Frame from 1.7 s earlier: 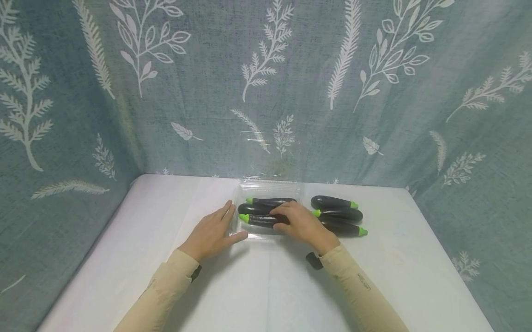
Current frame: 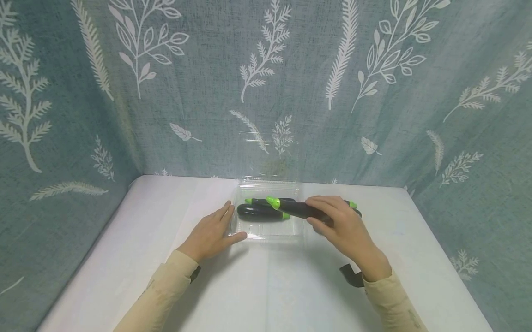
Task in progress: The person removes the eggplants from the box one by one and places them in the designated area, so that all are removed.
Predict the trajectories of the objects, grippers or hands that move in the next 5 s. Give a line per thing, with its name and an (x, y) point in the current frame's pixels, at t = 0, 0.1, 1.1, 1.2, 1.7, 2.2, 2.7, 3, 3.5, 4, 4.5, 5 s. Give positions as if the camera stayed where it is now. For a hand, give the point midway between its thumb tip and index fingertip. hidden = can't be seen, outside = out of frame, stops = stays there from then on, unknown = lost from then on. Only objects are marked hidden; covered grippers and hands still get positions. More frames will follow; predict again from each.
dark purple eggplant with green stem: (300, 209) (304, 208) (339, 220) (341, 222) (345, 236) (344, 241) stops
right hand: (300, 211) (303, 211) (336, 224) (338, 226) (342, 235) (341, 239) (341, 238) (340, 232) (321, 217) (297, 207) (274, 199) (253, 202)

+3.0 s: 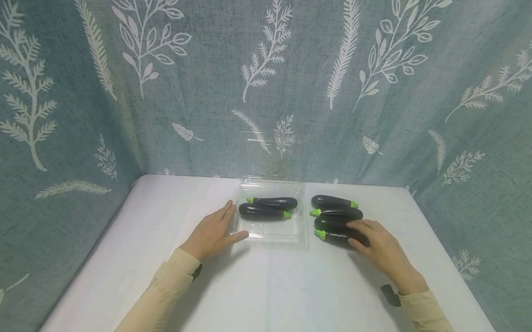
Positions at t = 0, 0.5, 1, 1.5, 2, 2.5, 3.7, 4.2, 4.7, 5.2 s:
dark purple eggplant with green stem: (264, 212) (264, 212) (264, 212) (264, 212) (264, 212) (263, 212) (263, 214) (266, 208) (272, 200) (286, 192)
right hand: (341, 231) (322, 217) (298, 206) (276, 199) (254, 201) (250, 207) (250, 212) (253, 208) (261, 199) (275, 192)

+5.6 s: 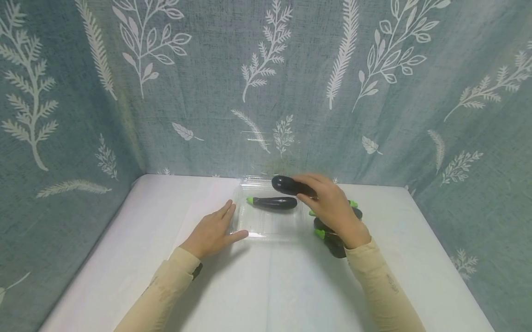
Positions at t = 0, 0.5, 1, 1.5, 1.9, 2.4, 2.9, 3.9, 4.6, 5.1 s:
dark purple eggplant with green stem: (301, 188) (318, 195) (336, 203) (348, 218) (350, 229) (350, 238) (347, 246) (346, 249) (337, 250) (337, 250)
right hand: (289, 188) (306, 194) (324, 204) (339, 218) (342, 227) (339, 237) (337, 244) (336, 247) (333, 236) (320, 221)

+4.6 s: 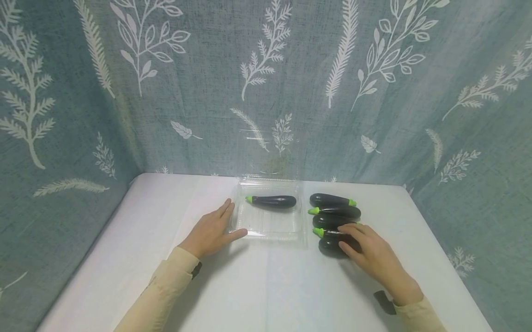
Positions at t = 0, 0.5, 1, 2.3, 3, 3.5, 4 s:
right hand: (332, 235) (319, 220) (299, 205) (267, 200) stops

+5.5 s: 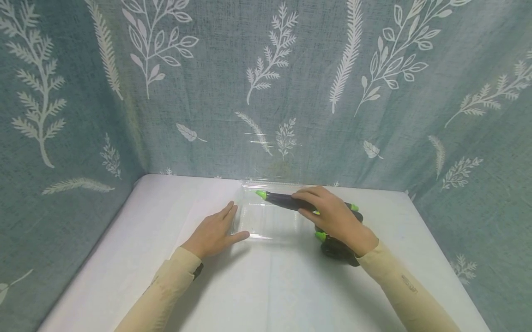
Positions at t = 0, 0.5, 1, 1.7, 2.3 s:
dark purple eggplant with green stem: (288, 201) (309, 211) (333, 224) (347, 258) hidden
right hand: (288, 204) (309, 215) (333, 228) (347, 260) unknown

